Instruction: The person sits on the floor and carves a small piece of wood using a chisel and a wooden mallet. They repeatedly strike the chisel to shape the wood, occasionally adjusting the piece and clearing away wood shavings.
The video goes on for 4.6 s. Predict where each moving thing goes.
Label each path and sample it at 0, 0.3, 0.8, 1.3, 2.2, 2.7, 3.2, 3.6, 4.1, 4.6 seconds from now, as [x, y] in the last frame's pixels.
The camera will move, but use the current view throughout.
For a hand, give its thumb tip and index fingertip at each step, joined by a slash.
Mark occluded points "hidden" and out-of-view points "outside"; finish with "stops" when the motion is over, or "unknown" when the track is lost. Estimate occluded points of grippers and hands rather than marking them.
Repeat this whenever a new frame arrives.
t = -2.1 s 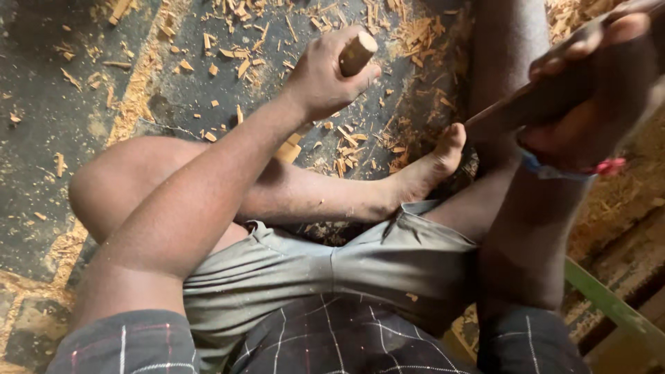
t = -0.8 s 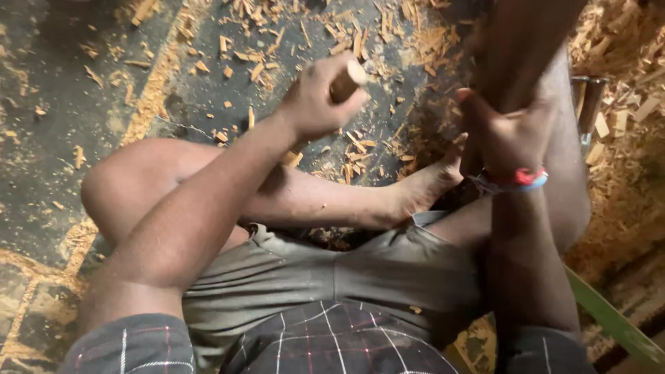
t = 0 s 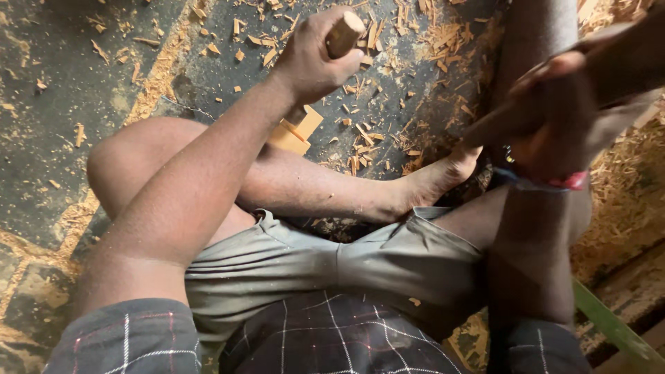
wooden mallet: [618, 64] [584, 45] [538, 26] [367, 45] outside [315, 135] outside [445, 85] [347, 119] [406, 105]
wide chisel with wooden handle: [339, 42] [334, 40] [328, 38] [319, 52] [262, 110] [281, 117] [298, 123] [271, 110] [298, 141] [277, 83]
left hand: [358, 53]/[349, 44] [349, 51]/[343, 44] [344, 55]/[335, 45] [338, 59]/[324, 48] [297, 112]/[281, 114] [296, 98]/[292, 96] [330, 128]/[314, 130] [314, 114]/[301, 121] [317, 124]/[312, 126] [316, 72]/[296, 82]
right hand: [565, 60]/[573, 59] [507, 58]/[521, 59] [470, 49]/[487, 54] [411, 98]/[432, 77] [492, 218]/[511, 198] [399, 138]/[411, 132] [479, 199]/[477, 202] [411, 163]/[436, 157] [410, 160]/[423, 154] [380, 169]/[389, 168]

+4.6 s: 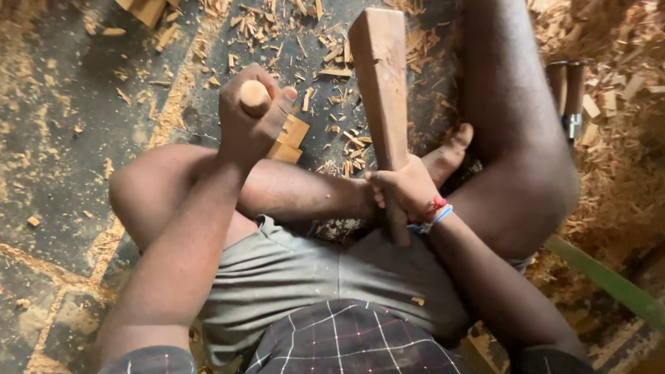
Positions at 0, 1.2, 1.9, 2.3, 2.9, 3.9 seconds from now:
wooden mallet: [386, 109] [374, 128] [453, 76] [494, 68] [504, 67] [593, 141]
wide chisel with wooden handle: [255, 102] [227, 141] [334, 39] [348, 48] [356, 58] [264, 164]
left hand: [290, 88]/[272, 99] [301, 158]/[275, 123] [376, 65]/[348, 47] [372, 66]/[355, 44] [374, 70]/[359, 49] [302, 124]/[289, 128]
right hand: [368, 173]/[377, 171] [360, 180]/[366, 184] [408, 134]/[415, 130] [431, 111]/[450, 92] [460, 91]/[479, 77] [469, 166]/[490, 129]

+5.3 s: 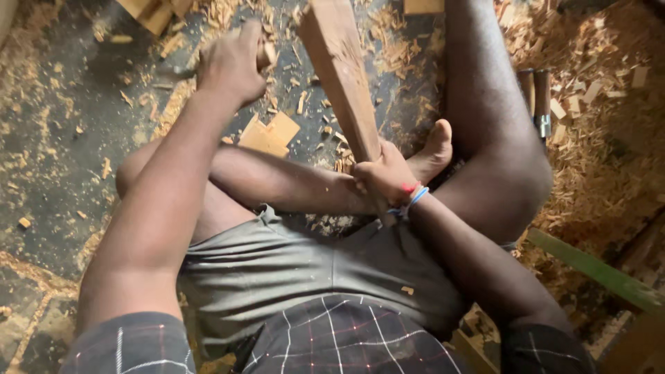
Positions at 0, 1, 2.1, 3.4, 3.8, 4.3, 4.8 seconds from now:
wooden mallet: [351, 99] [359, 107] [372, 102] [368, 108] [368, 112] [409, 104] outside
wide chisel with wooden handle: [244, 60] [253, 117] [253, 117] [270, 113] [277, 118] [276, 104] [278, 100]
small notched wood piece: [268, 135] [292, 152] [306, 158] [298, 150] stops
left hand: [255, 74]/[253, 51] [272, 143]/[267, 113] [284, 143]/[292, 134] [302, 117]/[294, 108] [319, 127]/[303, 113] [312, 101]/[297, 95] [316, 106]/[301, 103]
right hand: [354, 169]/[353, 155] [346, 152]/[350, 154] [354, 156]/[361, 155] [356, 159]/[362, 162] [356, 160]/[362, 161] [382, 183]/[390, 166] [449, 155]/[469, 128]

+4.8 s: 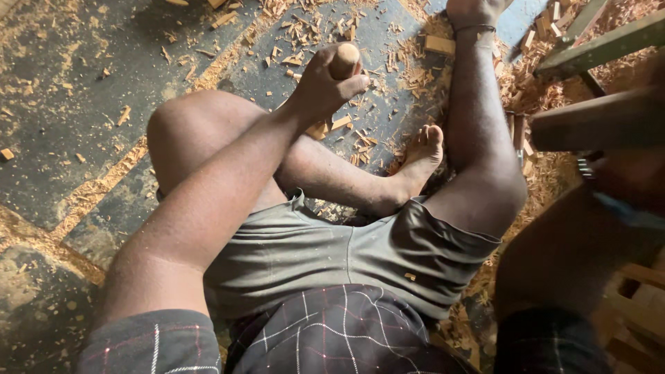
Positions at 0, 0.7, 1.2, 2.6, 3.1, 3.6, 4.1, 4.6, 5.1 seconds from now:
wooden mallet: [629, 116] [588, 75] [624, 120] [372, 95] [372, 78] [371, 77] [382, 66] [408, 107] [402, 112]
wide chisel with wooden handle: [342, 65] [347, 82] [345, 76] hidden [401, 79] [409, 59] [417, 38] [349, 65] [349, 84]
left hand: [366, 80]/[354, 76] [368, 96]/[359, 91] [365, 92]/[357, 85] [346, 94]/[344, 89] [350, 95]/[350, 94] [357, 96]/[344, 96] [349, 85]/[337, 95] [312, 93]/[316, 70] [334, 150]/[318, 128]
right hand: [486, 103]/[506, 79] [506, 105]/[520, 94] [440, 98]/[462, 89] [437, 107]/[456, 111] [428, 124]/[450, 119] [422, 129]/[437, 121] [424, 117]/[443, 108] [390, 145]/[390, 152] [385, 143]/[392, 142]

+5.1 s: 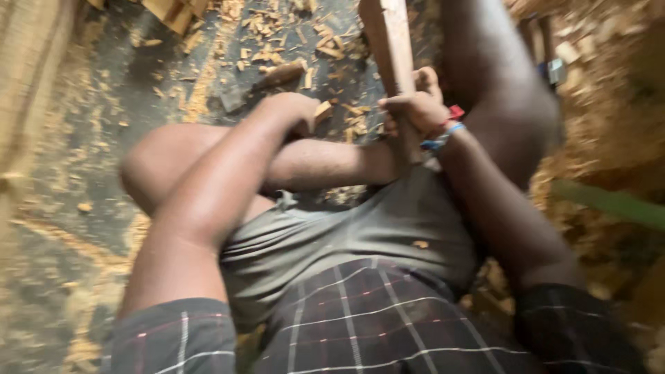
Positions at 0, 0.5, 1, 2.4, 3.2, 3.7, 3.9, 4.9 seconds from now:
wooden mallet: [394, 62] [404, 44] [413, 54] [408, 58] [417, 12] outside outside outside
wide chisel with wooden handle: [265, 82] [265, 82] [265, 82] [283, 35] [330, 62] [327, 57] [327, 55] [322, 67]
left hand: [335, 127]/[314, 108] [321, 110]/[303, 93] [308, 105]/[297, 91] [331, 26]/[312, 26] [371, 63]/[349, 55] [359, 57]/[342, 54] [358, 58]/[345, 50] [352, 59]/[342, 63]
right hand: [384, 103]/[393, 99] [386, 88]/[391, 98] [397, 98]/[401, 107] [396, 102]/[401, 111] [399, 103]/[408, 92] [523, 47]/[543, 30] outside [479, 21]/outside

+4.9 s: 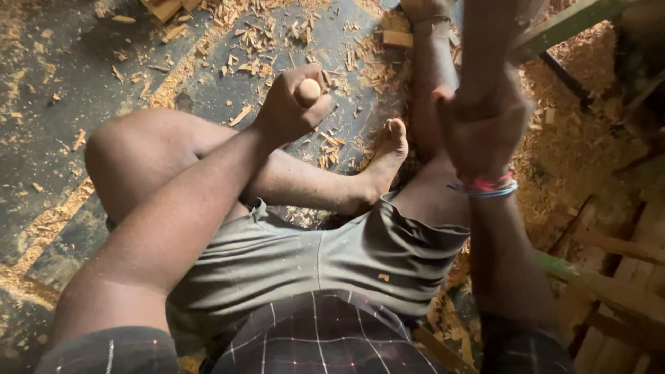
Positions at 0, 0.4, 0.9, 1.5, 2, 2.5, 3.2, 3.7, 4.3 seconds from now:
wooden mallet: [488, 47] [373, 59] [417, 77] [493, 72] [335, 95] [540, 77] [353, 72] [424, 85] [321, 73]
wide chisel with wooden handle: [306, 95] [302, 97] [310, 101] [309, 99] [299, 94] [288, 89] [270, 95] [287, 79] [279, 95]
left hand: [329, 97]/[319, 98] [325, 99]/[312, 97] [335, 103]/[318, 102] [335, 104]/[319, 102] [317, 93]/[319, 93] [316, 91]/[302, 92] [299, 83]/[289, 88] [317, 79]/[303, 82] [307, 88]/[303, 79]
right hand: [439, 89]/[467, 71] [406, 111]/[433, 105] [389, 147]/[398, 120] [433, 124]/[451, 116] [407, 103]/[424, 108] [488, 73]/[519, 59] [387, 115]/[409, 108] [394, 115]/[399, 110] [373, 104]/[391, 95]

